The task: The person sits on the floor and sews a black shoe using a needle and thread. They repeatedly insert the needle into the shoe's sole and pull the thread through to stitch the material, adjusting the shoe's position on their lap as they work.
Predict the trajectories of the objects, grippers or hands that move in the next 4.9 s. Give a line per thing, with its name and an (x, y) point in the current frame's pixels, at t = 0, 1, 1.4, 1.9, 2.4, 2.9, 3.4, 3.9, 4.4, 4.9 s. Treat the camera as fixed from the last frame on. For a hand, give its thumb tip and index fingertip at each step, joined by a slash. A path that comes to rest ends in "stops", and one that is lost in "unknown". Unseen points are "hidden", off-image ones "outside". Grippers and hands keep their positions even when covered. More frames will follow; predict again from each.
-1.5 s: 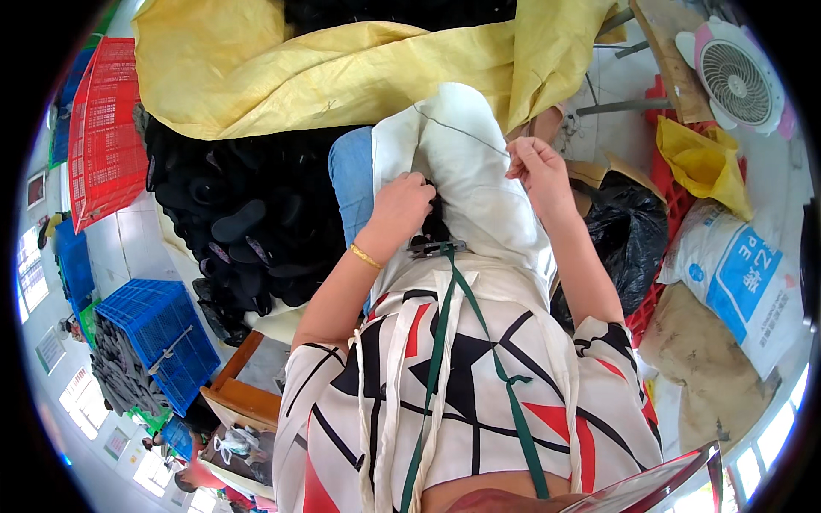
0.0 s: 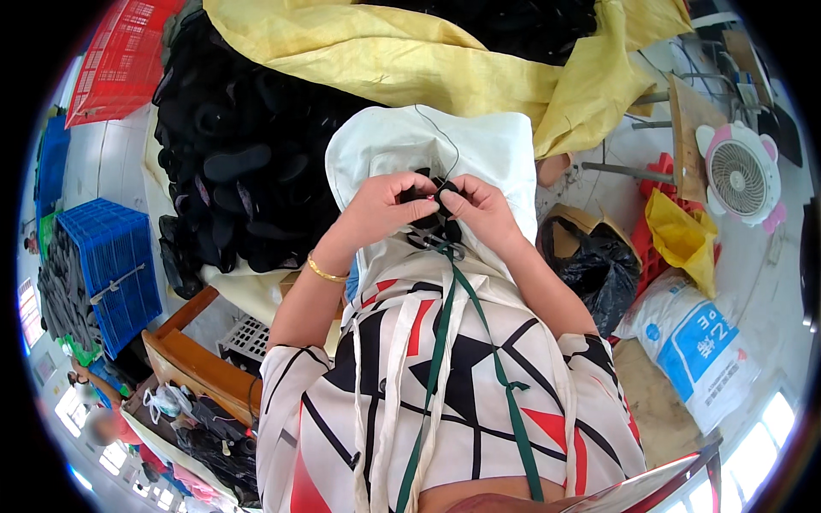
needle with black thread: (444, 183) (447, 172) (456, 194) (446, 222) (446, 233) (447, 229) (433, 210) (567, 155) (429, 171) (443, 155)
black bow with pink bead: (431, 195) (442, 195) (430, 204) (448, 230) (448, 244) (449, 244) (420, 223) (392, 207) (412, 179) (428, 171)
left hand: (432, 205)/(434, 195) (433, 188)/(439, 187) (431, 209)/(433, 194) (431, 228)/(438, 213) (437, 241)/(441, 228) (437, 246)/(440, 232) (432, 232)/(431, 221) (397, 210)/(397, 203) (401, 183)/(401, 181) (297, 82)/(291, 83)
right hand: (443, 194)/(439, 196) (461, 170)/(454, 173) (471, 195)/(466, 194) (468, 221)/(454, 218) (456, 233)/(448, 237) (451, 236)/(438, 219) (438, 229)/(440, 219) (603, 119)/(604, 136) (429, 187)/(426, 175) (438, 171)/(439, 167)

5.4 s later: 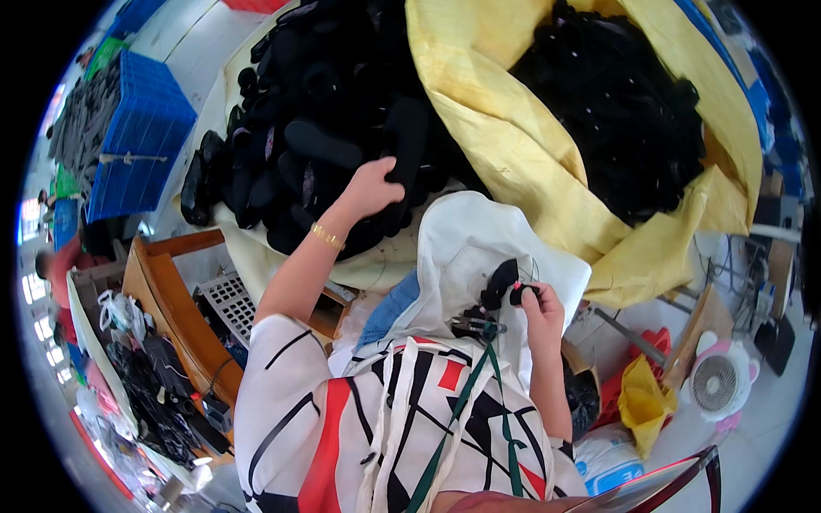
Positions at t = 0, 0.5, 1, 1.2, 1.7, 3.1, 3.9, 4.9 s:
black cloth shoe: (404, 147) (470, 292) (473, 292) (475, 291) (474, 291) (491, 272) (515, 293) (518, 290)
needle with black thread: (534, 285) (528, 298) (497, 307) (494, 300) (486, 301) (548, 304) (611, 337) (507, 318)
black bow with pink bead: (514, 286) (512, 296) (489, 326) hidden hidden hidden hidden (495, 308)
left hand: (399, 191)/(391, 180) (446, 340)/(448, 315) (473, 295)/(475, 295) (480, 292)/(475, 292) (478, 293)/(473, 294) (502, 308)/(497, 296) (503, 308)/(492, 307) (494, 296)/(495, 302)
right hand: (525, 292)/(522, 288) (520, 305)/(516, 300) (495, 321)/(493, 318) (497, 311)/(495, 308) (493, 310)/(490, 305) (563, 293)/(551, 302) (616, 338)/(618, 338) (512, 330)/(509, 323)

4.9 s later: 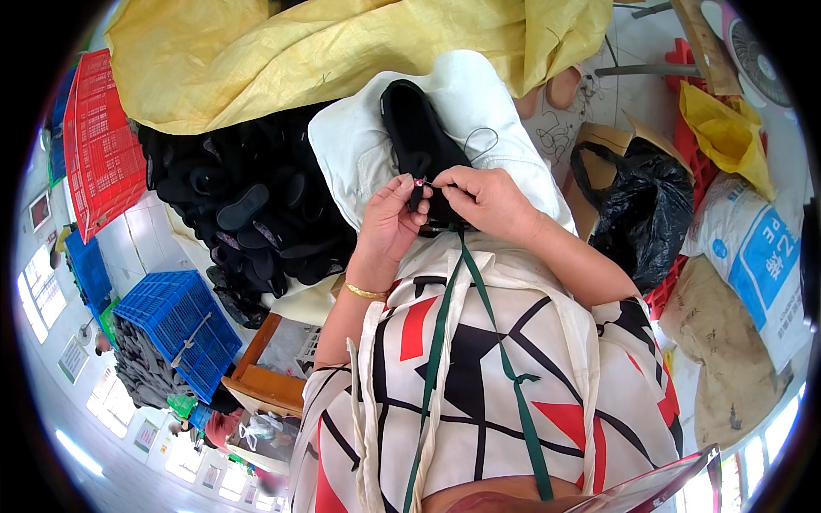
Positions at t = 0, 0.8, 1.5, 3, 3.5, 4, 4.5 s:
black cloth shoe: (422, 147) (418, 146) (413, 145) (415, 165) stops
needle with black thread: (432, 185) (448, 189) (435, 185) (433, 167) (439, 212) (436, 213) (420, 210)
black bow with pink bead: (418, 186) (439, 188) (435, 192) (430, 228) stops
left hand: (404, 178)/(413, 181) (436, 188)/(438, 185) (442, 191)/(439, 185) (428, 232)/(429, 224) (424, 242)/(431, 227) stops
right hand: (449, 190)/(441, 186) (454, 193)/(456, 198) (443, 181)/(445, 157) (442, 173)/(438, 173) (457, 215)/(448, 210) (449, 213)/(445, 206) (428, 209)/(428, 202)

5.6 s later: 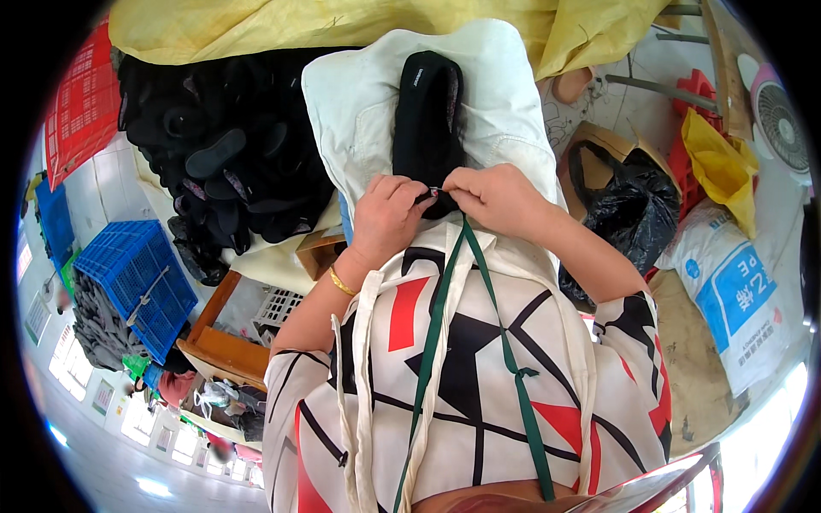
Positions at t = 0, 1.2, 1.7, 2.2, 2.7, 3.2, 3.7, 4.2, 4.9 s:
black cloth shoe: (427, 128) (427, 129) (426, 128) (425, 126) (428, 133) (427, 131) (421, 130) (427, 132) (383, 140)
needle with black thread: (439, 190) (435, 190) (426, 186) (414, 177) (504, 69) (426, 170) (437, 117) (439, 121) (480, 137)
black bow with pink bead: (432, 194) (430, 193) (430, 203) (430, 205) (434, 196) (435, 196) (433, 186) (446, 179) (344, 114)
left hand: (425, 201)/(422, 190) (420, 202)/(420, 193) (419, 210)/(427, 196) (416, 208)/(432, 193) (421, 205)/(429, 192) (417, 199)/(431, 188) (418, 195)/(426, 183) (428, 210)/(410, 201) (327, 84)/(332, 73)
right hand: (457, 193)/(449, 186) (457, 205)/(452, 192) (433, 184)/(438, 179) (425, 182)/(429, 181) (515, 65)/(500, 86) (457, 189)/(448, 180) (437, 134)/(457, 143) (441, 143)/(453, 146) (485, 137)/(500, 140)

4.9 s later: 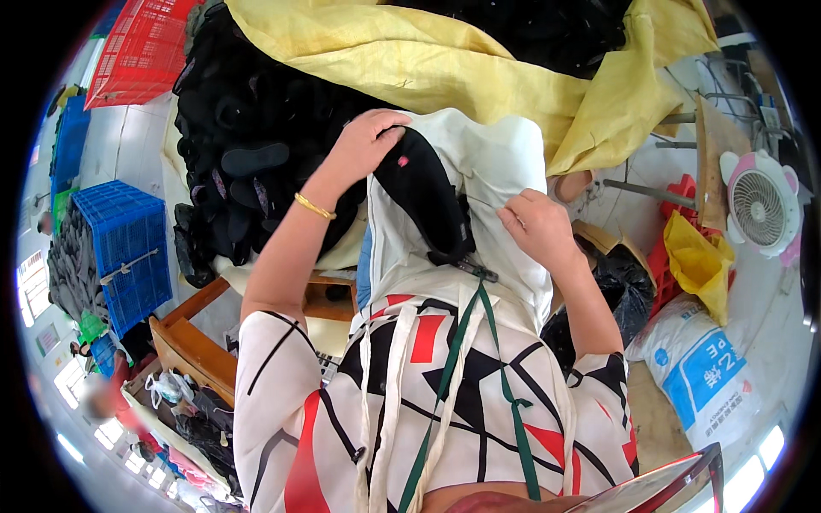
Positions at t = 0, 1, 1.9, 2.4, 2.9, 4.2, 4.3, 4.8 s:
black cloth shoe: (426, 192) (425, 198) (428, 204) (430, 205) (427, 210) stops
needle with black thread: (502, 209) (419, 175) (419, 155) (447, 189) (435, 185) (418, 185) stops
black bow with pink bead: (403, 162) (412, 179) (404, 170) (406, 175) hidden (409, 186) stops
left hand: (399, 133)/(404, 125) (411, 188)/(401, 179) (400, 163)/(399, 174) (398, 167)/(392, 170) (421, 165)/(395, 173) (405, 175)/(399, 182) stops
right hand: (505, 210)/(516, 214) (427, 183)/(422, 171) (457, 129)/(447, 154) (483, 160)/(480, 189) (460, 185)/(455, 211) (431, 194)/(430, 195) stops

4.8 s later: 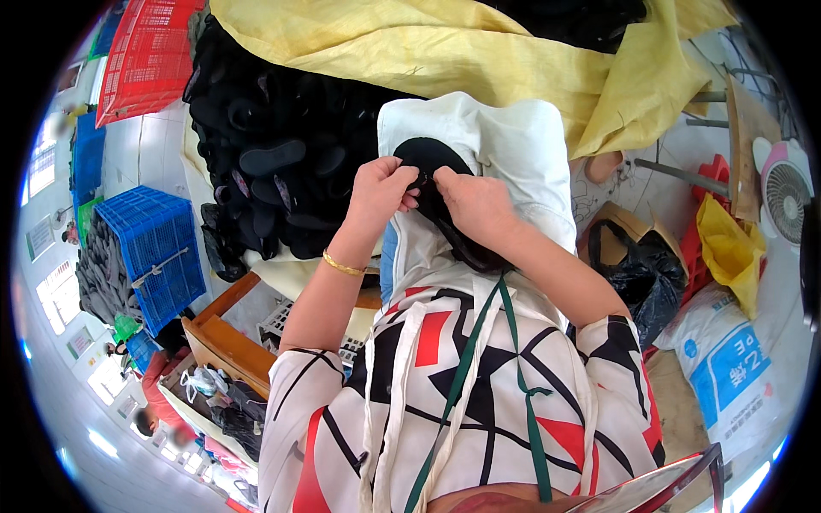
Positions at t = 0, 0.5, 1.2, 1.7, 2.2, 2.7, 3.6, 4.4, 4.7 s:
black cloth shoe: (449, 212) (452, 214) (461, 217) (462, 208) (465, 208) (461, 220) (452, 250) stops
needle with black thread: (431, 177) (435, 178) (426, 168) (520, 121) (473, 144) (449, 129) (508, 226) (479, 203) (472, 202)
black bow with pink bead: (422, 180) (425, 180) (423, 188) (428, 178) (428, 173) (427, 178) (486, 205) (477, 199) hidden
left hand: (416, 169)/(414, 178) (422, 170)/(421, 179) (424, 169)/(427, 176) (428, 169)/(424, 180) (426, 172)/(417, 159) (440, 186)/(423, 160) (480, 205)/(473, 200) (469, 207)/(465, 206) (470, 206)/(467, 206)
right hand: (444, 188)/(446, 185) (450, 191)/(450, 186) (438, 164)/(442, 164) (528, 118)/(521, 124) (489, 156)/(480, 143) (452, 112)/(443, 130) (507, 228)/(509, 226) (495, 206)/(494, 202) (480, 208)/(480, 204)

